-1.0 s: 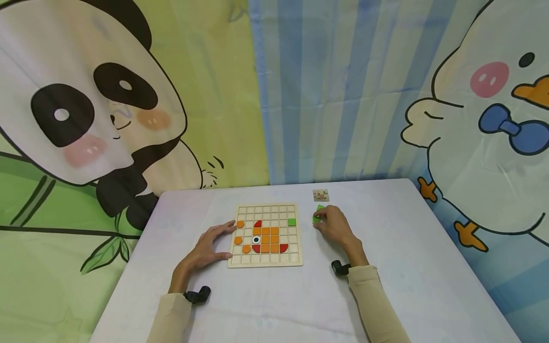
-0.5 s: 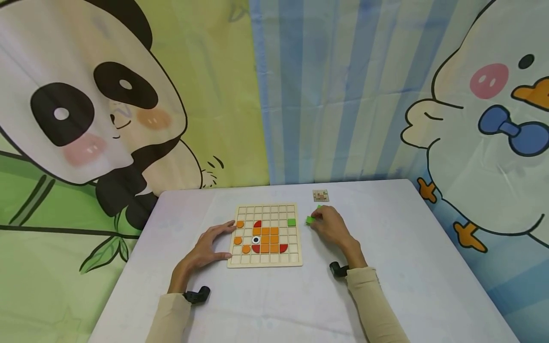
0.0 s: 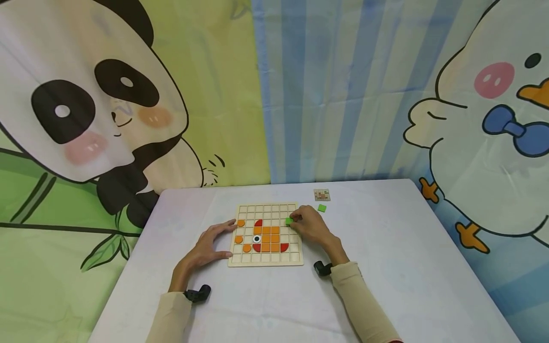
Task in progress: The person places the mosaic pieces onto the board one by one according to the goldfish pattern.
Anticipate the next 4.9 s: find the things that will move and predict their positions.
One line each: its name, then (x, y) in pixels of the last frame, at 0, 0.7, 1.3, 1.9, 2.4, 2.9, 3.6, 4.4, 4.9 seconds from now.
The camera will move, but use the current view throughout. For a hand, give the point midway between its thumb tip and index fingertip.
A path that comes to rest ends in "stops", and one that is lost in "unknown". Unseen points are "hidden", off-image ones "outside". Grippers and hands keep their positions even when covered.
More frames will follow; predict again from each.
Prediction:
green square mosaic tile: (322, 208) (322, 208) (322, 208) (322, 208) (320, 210) (298, 211) (284, 214) stops
right hand: (288, 223) (282, 223) (296, 215) (322, 209) (319, 212) (298, 213) (283, 215) stops

